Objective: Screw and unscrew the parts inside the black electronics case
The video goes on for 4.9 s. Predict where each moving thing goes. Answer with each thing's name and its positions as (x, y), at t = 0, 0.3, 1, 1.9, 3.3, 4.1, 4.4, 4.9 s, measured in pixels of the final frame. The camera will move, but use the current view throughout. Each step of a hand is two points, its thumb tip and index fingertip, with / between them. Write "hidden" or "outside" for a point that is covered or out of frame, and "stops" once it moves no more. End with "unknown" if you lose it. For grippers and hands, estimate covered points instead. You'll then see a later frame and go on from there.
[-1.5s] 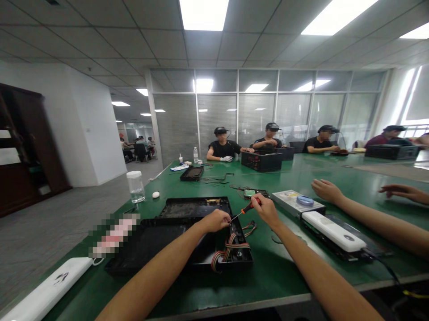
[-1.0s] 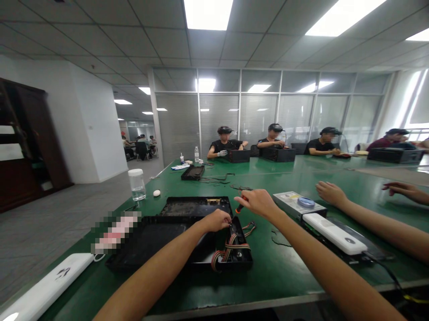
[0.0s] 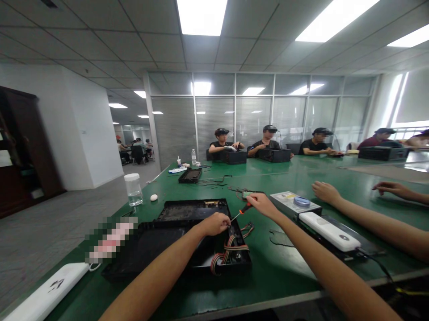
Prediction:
orange and black screwdriver: (242, 210) (254, 201) (258, 211) (246, 264) (244, 218) (247, 214) stops
black case panel with ribbon wires: (182, 250) (182, 250) (182, 250) (187, 239) (189, 215) stops
black case panel with small circuit board: (194, 211) (194, 211) (194, 211) (199, 200) (190, 252) stops
left hand: (226, 228)/(230, 228) (227, 227)/(230, 227) (210, 230)/(202, 231) (206, 214)/(209, 211) (220, 235)/(222, 237) (235, 231)/(234, 232) stops
right hand: (247, 199)/(251, 206) (262, 200)/(260, 206) (248, 212)/(248, 220) (250, 256)/(248, 259) (238, 218)/(236, 220) (243, 215)/(242, 219) (244, 215)/(244, 219) (245, 214)/(243, 215)

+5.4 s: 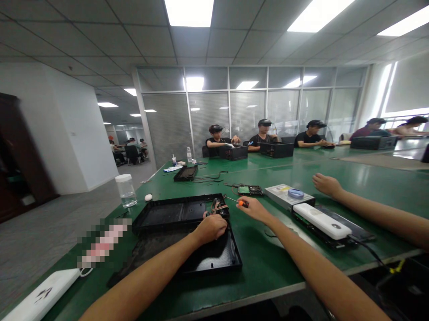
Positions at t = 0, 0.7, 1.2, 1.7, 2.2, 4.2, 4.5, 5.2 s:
orange and black screwdriver: (239, 202) (240, 209) (237, 210) (225, 208) (234, 208) hidden (247, 206) (228, 215)
black case panel with ribbon wires: (181, 212) (181, 212) (181, 212) (181, 212) (181, 212) (178, 231) (170, 257) (175, 247)
black case panel with small circuit board: (183, 250) (183, 250) (183, 250) (183, 250) (183, 250) hidden (190, 208) (190, 208)
left hand: (225, 228)/(227, 231) (226, 228)/(228, 221) (225, 229)/(228, 223) (225, 229)/(225, 226) (224, 229)/(228, 221) (184, 258)/(188, 253) (181, 292)/(187, 286) (196, 220)/(197, 216)
right hand: (239, 207)/(241, 206) (244, 196)/(245, 200) (236, 199)/(243, 204) (218, 203)/(228, 201) (234, 196)/(241, 202) unknown

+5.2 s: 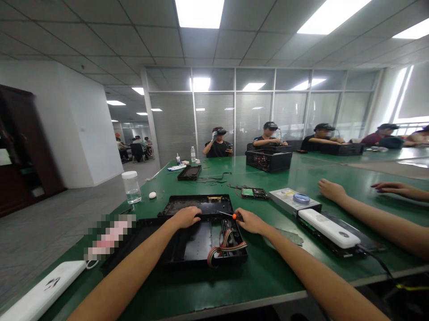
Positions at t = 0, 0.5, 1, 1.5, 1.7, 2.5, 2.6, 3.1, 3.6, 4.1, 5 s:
orange and black screwdriver: (233, 216) (256, 212) (238, 211) (236, 210) (238, 209) (241, 205) (243, 204) (245, 199) (253, 210) (243, 208) (231, 207)
left hand: (201, 220)/(202, 215) (199, 221)/(198, 218) (210, 222)/(210, 224) (219, 220)/(221, 221) (227, 220)/(230, 219) (229, 221)/(231, 221) (228, 221)/(230, 222) (226, 223)/(230, 224) stops
right hand: (238, 223)/(236, 219) (261, 222)/(262, 224) (241, 216)/(243, 219) (237, 218)/(242, 223) (239, 215)/(243, 220) (242, 211)/(246, 216) (243, 210)/(246, 215) (251, 206)/(251, 200) (259, 192)/(258, 197) (251, 198)/(250, 199) (229, 201)/(232, 196)

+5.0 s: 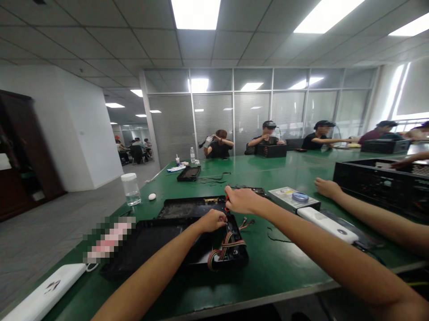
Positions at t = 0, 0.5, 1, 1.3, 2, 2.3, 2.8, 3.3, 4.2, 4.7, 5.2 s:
orange and black screwdriver: (228, 208) (227, 208) (248, 205) (250, 198) (254, 199) (237, 288) (247, 281) (247, 246) (247, 209) stops
black case panel with ribbon wires: (180, 246) (180, 246) (180, 246) (180, 246) (180, 246) (180, 248) (186, 249) (185, 233) (183, 210) stops
black case panel with small circuit board: (193, 209) (193, 209) (193, 209) (193, 209) (193, 209) (193, 209) (192, 208) (184, 235) (176, 250) stops
left hand: (224, 225)/(226, 225) (224, 225)/(226, 225) (223, 223)/(227, 224) (210, 224)/(212, 226) (208, 213)/(208, 209) (200, 220)/(200, 219) (201, 219)/(203, 215) (196, 259)/(193, 256) (224, 264)/(228, 253) (226, 255)/(227, 251) (218, 240)/(221, 243)
right hand: (226, 202)/(229, 197) (221, 195)/(232, 198) (259, 196)/(257, 201) (263, 192)/(260, 196) (245, 205)/(247, 207) (251, 281)/(243, 272) (255, 270)/(253, 274) unknown

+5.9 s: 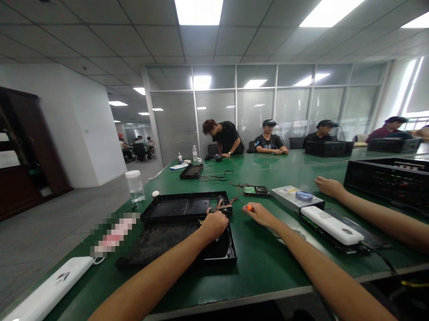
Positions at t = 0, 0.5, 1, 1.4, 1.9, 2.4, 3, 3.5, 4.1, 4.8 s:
orange and black screwdriver: (248, 208) (249, 208) (244, 202) (244, 197) (242, 196) (242, 204) (241, 209) (240, 210) (233, 206) (231, 207)
left hand: (228, 225)/(225, 226) (227, 221)/(225, 222) (223, 224)/(225, 227) (226, 222)/(227, 225) (225, 222)/(227, 225) (224, 223)/(230, 212) (224, 225)/(227, 224) (225, 225)/(230, 219) (224, 225)/(229, 222) (224, 225)/(227, 222)
right hand: (244, 210)/(244, 213) (244, 211)/(244, 213) (251, 212)/(247, 203) (252, 206)/(249, 199) (248, 203)/(247, 198) (251, 202)/(253, 203) (250, 198)/(249, 201) (247, 201)/(247, 202) (233, 201)/(237, 200) (231, 197)/(235, 199)

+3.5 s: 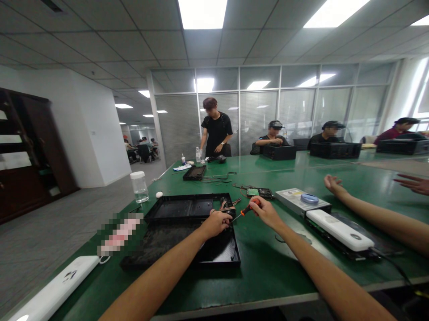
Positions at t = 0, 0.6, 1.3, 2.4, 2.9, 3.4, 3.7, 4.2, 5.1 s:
orange and black screwdriver: (243, 212) (236, 209) (234, 209) (241, 248) (248, 282) (257, 227) (260, 208) (241, 214) (255, 201)
black case panel with ribbon wires: (190, 209) (190, 209) (190, 209) (190, 209) (190, 208) (185, 221) (185, 247) stops
black case panel with small circuit board: (186, 244) (186, 244) (186, 244) (184, 248) (193, 250) (197, 220) (199, 207) stops
left hand: (228, 227)/(233, 221) (227, 227)/(231, 225) (227, 227)/(230, 224) (225, 223)/(225, 223) (197, 219)/(198, 214) (195, 247)/(197, 243) (190, 279)/(194, 273) (203, 224)/(208, 212) (214, 212)/(214, 213)
right hand: (251, 204)/(250, 205) (236, 203)/(240, 202) (235, 200)/(238, 201) (242, 248)/(237, 244) (256, 271)/(254, 271) (238, 223)/(231, 215) (260, 211)/(257, 208) (246, 216)/(247, 217) (255, 205)/(258, 208)

